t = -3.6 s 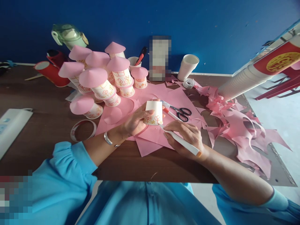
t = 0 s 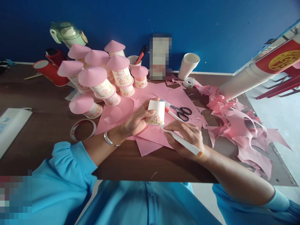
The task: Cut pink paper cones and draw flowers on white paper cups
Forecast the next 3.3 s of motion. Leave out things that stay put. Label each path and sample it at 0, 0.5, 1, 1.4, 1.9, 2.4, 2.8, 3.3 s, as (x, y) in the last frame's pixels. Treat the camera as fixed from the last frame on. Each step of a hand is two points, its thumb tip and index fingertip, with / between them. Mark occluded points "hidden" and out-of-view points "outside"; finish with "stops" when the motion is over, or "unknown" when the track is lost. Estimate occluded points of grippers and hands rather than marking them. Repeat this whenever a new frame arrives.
left hand: (155, 111)/(162, 101) (154, 110)/(161, 101) (156, 111)/(162, 103) (152, 105)/(162, 104) stops

